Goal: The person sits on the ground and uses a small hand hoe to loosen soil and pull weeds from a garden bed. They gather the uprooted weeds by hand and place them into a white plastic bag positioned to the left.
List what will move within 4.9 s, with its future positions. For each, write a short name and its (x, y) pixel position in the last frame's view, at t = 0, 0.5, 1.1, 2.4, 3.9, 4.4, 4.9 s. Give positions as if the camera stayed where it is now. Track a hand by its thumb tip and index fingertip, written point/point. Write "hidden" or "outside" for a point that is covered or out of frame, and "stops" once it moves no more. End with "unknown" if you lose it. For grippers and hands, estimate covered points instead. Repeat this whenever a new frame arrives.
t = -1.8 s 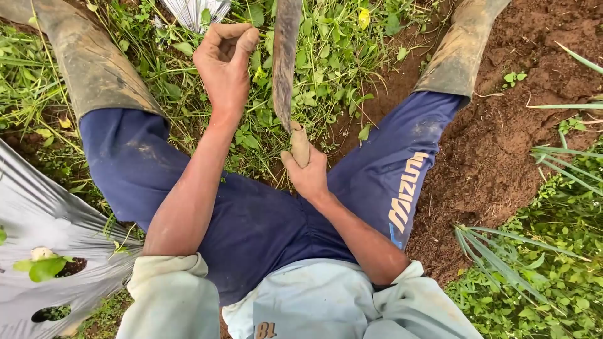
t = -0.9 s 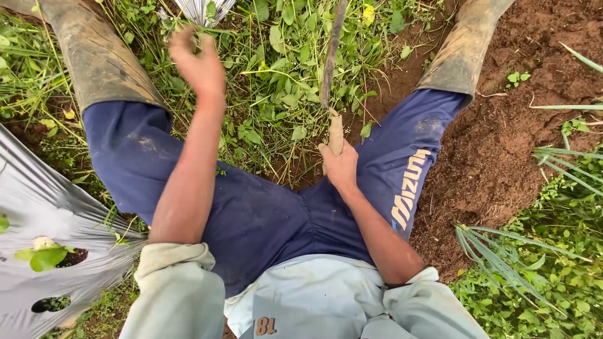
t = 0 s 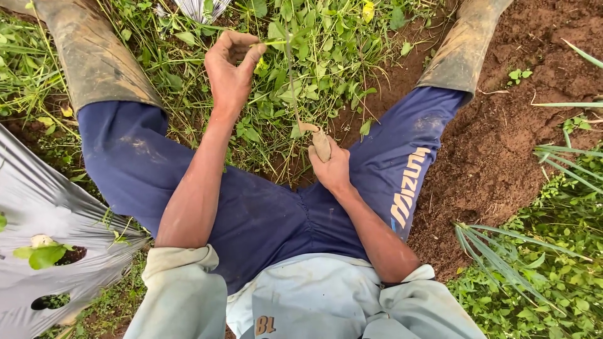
small hand hoe with wooden handle: (297, 111) (326, 96) (328, 107) (284, 103) (278, 110) (288, 109) (297, 113)
short green weed stem: (269, 42) (249, 52) hidden hidden hidden hidden hidden
green weed stalk: hidden hidden hidden (256, 56) (247, 65) (249, 63) (238, 65)
left hand: (266, 47)/(257, 41) (251, 56)/(245, 47) (255, 106)/(252, 96) (244, 55)/(241, 52) (245, 67)/(244, 66) (231, 65)/(229, 64) (225, 67)/(222, 58)
right hand: (313, 149)/(316, 143) (324, 143)/(327, 148) (317, 141)/(323, 147) (303, 149)/(306, 145) (304, 155)/(305, 149) (305, 153)/(307, 154) (304, 149)/(306, 138)

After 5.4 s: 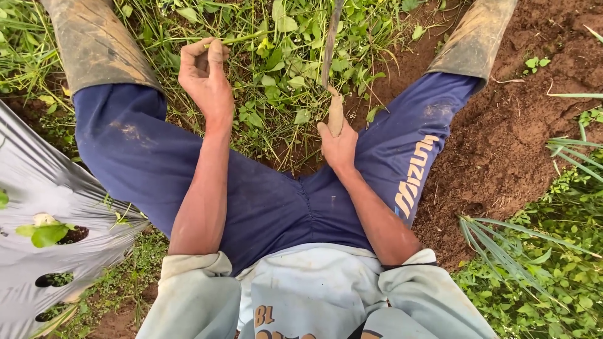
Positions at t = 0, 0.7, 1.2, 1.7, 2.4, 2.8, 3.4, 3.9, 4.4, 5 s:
small hand hoe with wooden handle: (326, 83) (310, 85) (308, 86) (353, 89) (355, 91) (350, 88) (305, 86) (301, 95) (311, 91) (309, 96)
green weed stalk: (236, 40) (235, 48) (237, 55) hidden hidden hidden hidden hidden hidden hidden
thin green weed stem: hidden hidden hidden hidden hidden (291, 73) (257, 44) (248, 40) (255, 50) (256, 50)
right hand: (322, 128)/(333, 108) (315, 132)/(321, 127) (308, 135)/(312, 139) (333, 124)/(334, 128) (333, 124)/(338, 132) (332, 122)/(332, 127) (311, 136)/(314, 122) (311, 143)/(312, 140) (314, 138)/(317, 144) (309, 137)/(314, 140)

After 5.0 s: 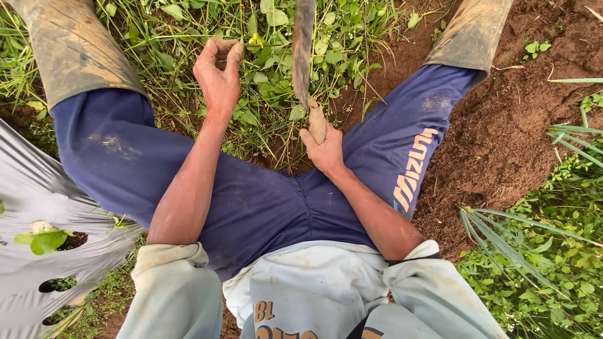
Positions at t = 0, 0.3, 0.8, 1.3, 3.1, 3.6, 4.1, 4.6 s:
small hand hoe with wooden handle: (302, 90) (293, 88) (328, 85) (325, 97) (332, 56) (326, 61) (342, 60) (310, 77)
thin green weed stem: (245, 45) (240, 48) (241, 82) (268, 124) hidden hidden hidden hidden
long weed stem with leafy tip: hidden hidden hidden hidden hidden outside outside (254, 41)
left hand: (241, 46)/(238, 46) (235, 48)/(233, 47) (220, 82)/(219, 78) (257, 123)/(256, 118) unknown
right hand: (304, 133)/(309, 135) (301, 137)/(304, 137) (314, 121)/(316, 126) (311, 128)/(313, 134) (309, 87)/(308, 99) (307, 99)/(307, 106) (320, 107)/(320, 104) (305, 118)/(306, 121)

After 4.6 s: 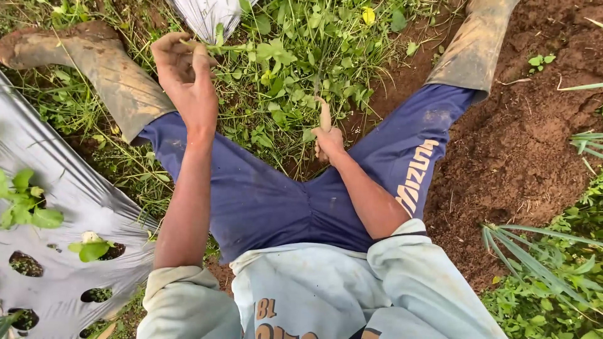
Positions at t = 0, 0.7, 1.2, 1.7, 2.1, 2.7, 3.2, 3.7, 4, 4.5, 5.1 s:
small hand hoe with wooden handle: (318, 96) (309, 94) (308, 101) (309, 103) (309, 98) (305, 96) (289, 100) (302, 94) (290, 98) (279, 104) (291, 99)
long weed stem with leafy tip: (247, 49) (279, 76) (303, 59) (281, 64) (274, 58) (286, 42) (287, 47) (281, 48) (279, 53) (276, 58) (272, 57)
left hand: (203, 49)/(186, 36) (233, 67)/(235, 64) (251, 78)/(252, 75) (241, 92)/(241, 91) (227, 86)/(229, 84) (263, 57)/(261, 53) (265, 57)/(265, 52) (259, 60)/(259, 55) (254, 61)/(255, 54) (253, 65)/(256, 57) (246, 63)/(246, 56)
right hand: (315, 133)/(317, 135) (308, 114)/(315, 96) (307, 134)/(316, 133) (305, 141)/(314, 136) (304, 121)/(308, 123) (308, 130)/(317, 131) (303, 135)/(306, 133) (308, 131)/(307, 121) (305, 134)/(308, 131) (301, 138)/(303, 132) (306, 137)/(308, 128)

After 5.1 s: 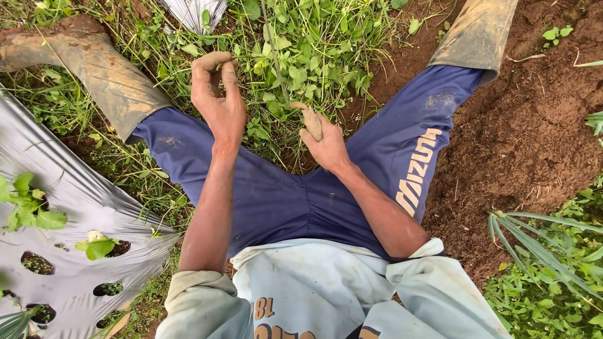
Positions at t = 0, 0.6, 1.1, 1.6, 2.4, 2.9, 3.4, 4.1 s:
small hand hoe with wooden handle: (285, 94) (293, 91) (291, 93) (290, 94) (279, 99) (323, 78) (310, 82) (309, 92)
long weed stem with leafy tip: (258, 57) (259, 53) (259, 55) (249, 40) (245, 53) (246, 48) (241, 58) (234, 57)
left hand: (231, 65)/(229, 58) (227, 63)/(222, 55) (228, 61)/(221, 56) (227, 61)/(220, 59) (216, 66)/(209, 66) (211, 66)/(200, 63) (191, 64)/(181, 59) (189, 69)/(180, 64)
right hand: (304, 134)/(305, 125) (309, 132)/(311, 129) (302, 132)/(304, 127) (303, 129)/(309, 127) (301, 132)/(307, 124) (325, 115)/(329, 109) (321, 118)/(326, 112) (319, 121)/(327, 124)

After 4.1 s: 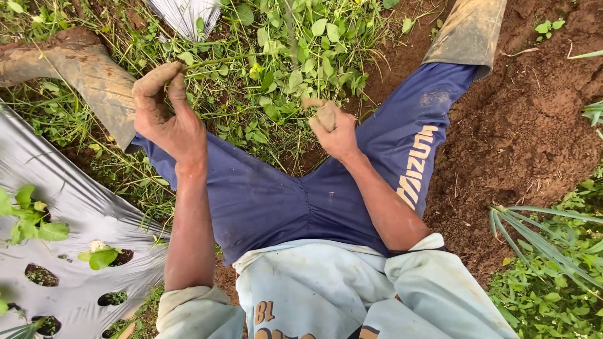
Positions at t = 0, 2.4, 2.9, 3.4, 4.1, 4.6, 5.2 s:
small hand hoe with wooden handle: (302, 92) (331, 90) (331, 77) (335, 79) (285, 89) (280, 88) (290, 85)
leafy weed sprig: hidden hidden hidden hidden (267, 22) (282, 19) (273, 31)
right hand: (314, 121)/(321, 123) (319, 117)/(322, 123) (319, 107)/(321, 112) (326, 112)/(325, 116) (303, 123)/(306, 120) (303, 122)/(303, 119) (309, 120)/(310, 113)

